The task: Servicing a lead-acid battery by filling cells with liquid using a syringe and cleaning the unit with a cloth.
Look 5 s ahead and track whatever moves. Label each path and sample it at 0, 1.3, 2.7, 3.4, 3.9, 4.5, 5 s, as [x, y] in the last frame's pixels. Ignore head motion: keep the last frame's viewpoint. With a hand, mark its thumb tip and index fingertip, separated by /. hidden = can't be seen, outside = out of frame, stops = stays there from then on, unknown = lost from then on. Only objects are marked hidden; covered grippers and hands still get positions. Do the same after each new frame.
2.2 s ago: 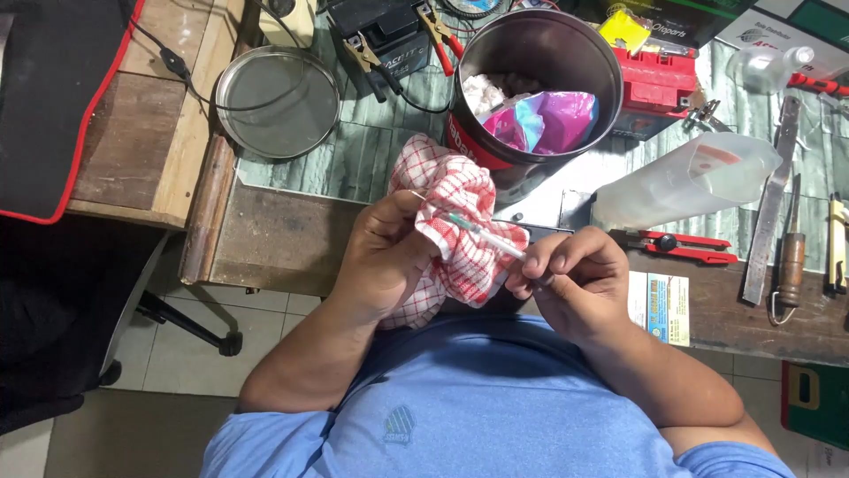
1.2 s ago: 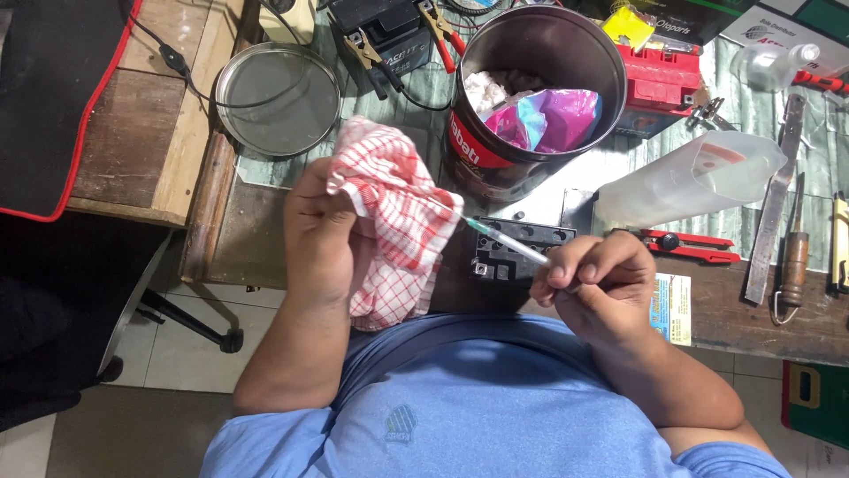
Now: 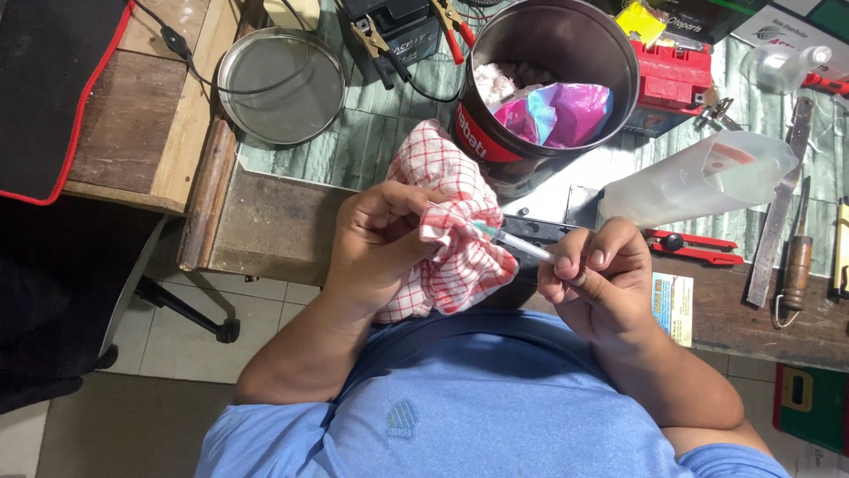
red and white checkered cloth: [448, 226] [398, 215] [374, 213] [365, 199] [364, 192] [365, 187] [365, 184]
thin syringe with green needle hub: [520, 244] [513, 261] [603, 242] [686, 187] [675, 167] [635, 111] [737, 107]
left hand: [445, 236]/[425, 217] [381, 220]/[335, 190] [350, 199]/[356, 198] [392, 236]/[387, 226] [399, 237]/[384, 224] [405, 237]/[383, 224] [412, 231]/[400, 215]
right hand: [570, 276]/[603, 264] [560, 308]/[585, 308] [650, 279]/[680, 269] [750, 250]/[774, 240] [745, 219]/[768, 206] [689, 131]/[709, 125] [784, 123]/[817, 122]

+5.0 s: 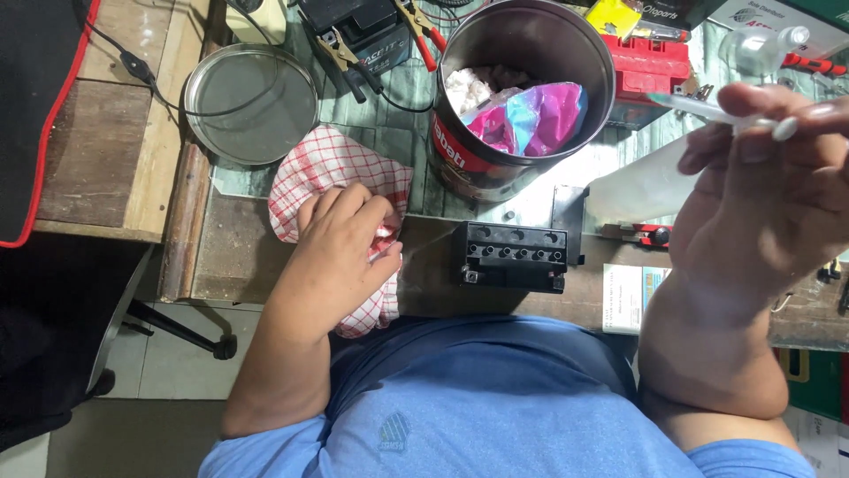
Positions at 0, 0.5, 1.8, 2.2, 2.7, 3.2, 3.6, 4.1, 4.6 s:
thin syringe with green needle hub: [710, 112] [745, 61] [680, 161] [551, 234] [517, 239] [508, 242] [509, 241] [511, 242] [529, 236]
left hand: [395, 247]/[381, 232] [405, 243]/[384, 226] [401, 241]/[380, 229] [409, 238]/[389, 225] [475, 228]/[486, 217] [487, 254]/[503, 225] [508, 252]/[508, 235] [509, 259]/[508, 216] [506, 260]/[504, 225]
right hand: [758, 127]/[790, 126] [846, 58]/[800, 41] [749, 134]/[759, 118] [589, 221]/[615, 209] [530, 239]/[546, 221] [520, 238]/[528, 223] [515, 241]/[529, 229] [520, 248]/[556, 215] [542, 230]/[615, 191]

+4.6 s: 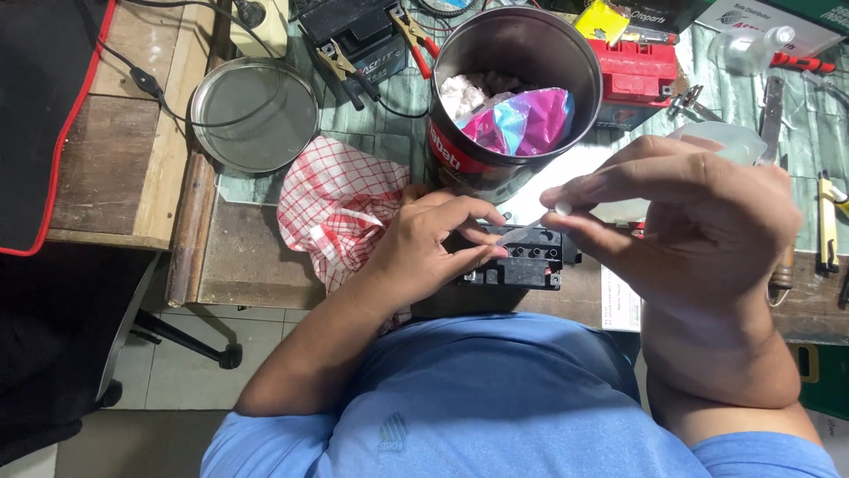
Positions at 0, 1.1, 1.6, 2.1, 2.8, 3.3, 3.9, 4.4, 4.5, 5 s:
thin syringe with green needle hub: [520, 231] [505, 236] [509, 238] [521, 236] [504, 236] [502, 236] [516, 227] [483, 238] stops
left hand: [501, 257]/[498, 223] [496, 254]/[506, 208] [500, 252]/[501, 222] [498, 254]/[499, 228] [471, 256]/[504, 193] [459, 247]/[500, 200] [427, 206]/[459, 185] [443, 217]/[474, 211] [448, 222]/[478, 218] [462, 248]/[481, 228]
right hand: [529, 222]/[595, 182] [512, 237]/[524, 214] [523, 240]/[549, 219] [546, 230]/[587, 204] [510, 246]/[538, 210] [509, 242]/[509, 229] [533, 241]/[567, 214] [483, 248]/[485, 230] [485, 243]/[491, 228] [493, 241]/[487, 238]

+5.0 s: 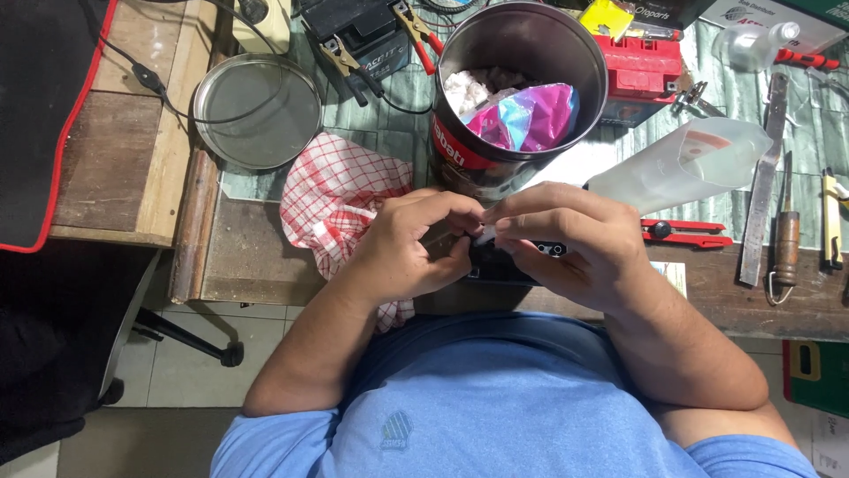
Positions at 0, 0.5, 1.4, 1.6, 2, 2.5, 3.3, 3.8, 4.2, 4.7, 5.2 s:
thin syringe with green needle hub: [487, 234] [483, 235] [484, 233] [486, 233] [488, 232] [491, 230] [498, 225] [500, 223] [492, 228] [501, 229] [487, 232]
left hand: [467, 244]/[487, 224] [486, 244]/[485, 230] [487, 245]/[482, 235] [486, 247]/[487, 234] [488, 248]/[486, 236] [487, 248]/[487, 235] [488, 251]/[491, 238] [489, 251]/[492, 237] [486, 245]/[485, 231] [467, 223]/[477, 216] [448, 198]/[467, 209]
right hand: [499, 237]/[493, 233] [497, 241]/[493, 237] [502, 236]/[489, 241] [501, 234]/[499, 238] [499, 232]/[509, 218] [500, 235]/[523, 208] [512, 221]/[544, 186] [518, 212]/[555, 179] [492, 257]/[510, 189] [497, 246]/[545, 191] [498, 235]/[492, 224]

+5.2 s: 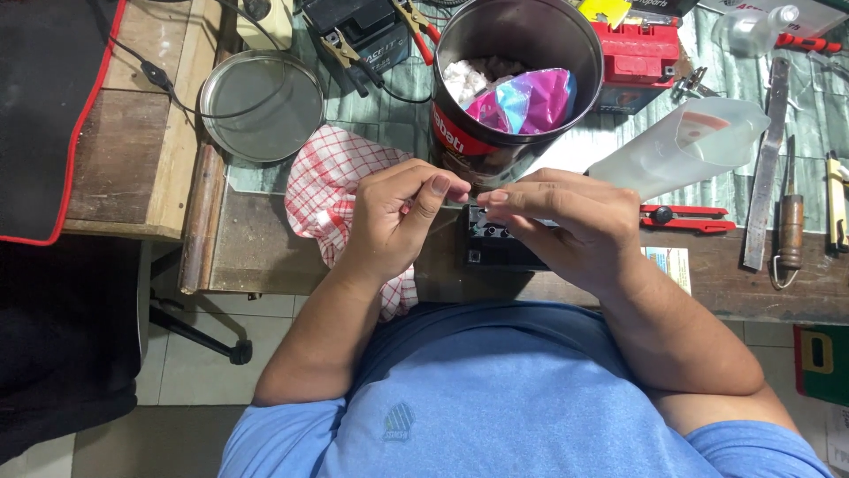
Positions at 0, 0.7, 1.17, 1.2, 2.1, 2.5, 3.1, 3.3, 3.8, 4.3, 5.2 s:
thin syringe with green needle hub: [486, 212] [615, 205] [627, 210] [628, 210] [625, 213] [615, 214] [597, 225] [589, 224] stops
left hand: [446, 179]/[467, 193] [437, 170]/[454, 186] [547, 189]/[528, 202] [559, 187]/[539, 198] [527, 194]/[514, 197] [532, 199]/[518, 203] [543, 215]/[524, 219] [547, 217]/[531, 222] [555, 219]/[539, 228] [554, 215]/[536, 226] [555, 211]/[537, 226]
right hand: [496, 215]/[491, 205] [651, 195]/[689, 180] [663, 207]/[693, 191] [664, 207]/[692, 191] [658, 207]/[690, 195] [639, 212]/[666, 197] [614, 222]/[637, 211] [594, 226]/[610, 214] [596, 218]/[611, 207] [591, 228]/[594, 215] [592, 217]/[602, 206]

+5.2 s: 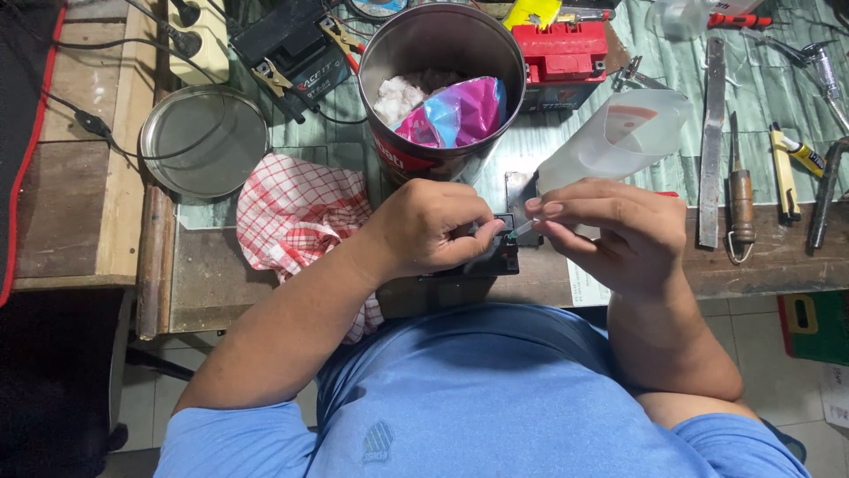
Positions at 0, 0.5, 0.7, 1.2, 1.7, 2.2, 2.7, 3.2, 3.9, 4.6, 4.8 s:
thin syringe with green needle hub: [525, 227] [521, 228] [525, 228] [528, 226] [527, 227] [529, 223] [535, 220] stops
left hand: [500, 218]/[485, 234] [508, 232]/[516, 221] [513, 235]/[529, 223] [510, 231]/[532, 222] [507, 237]/[529, 219] [510, 242]/[519, 213] [509, 241]/[518, 215] [511, 244]/[510, 217] [512, 241]/[518, 194] stops
right hand: [530, 222]/[536, 212] [532, 228]/[528, 219] [539, 229]/[532, 223] [536, 226]/[531, 217] [538, 223]/[537, 219] [537, 222]/[567, 209] [549, 205]/[586, 187] [573, 192]/[618, 187] [591, 199]/[587, 187] [538, 236]/[598, 154] [535, 229]/[590, 160]

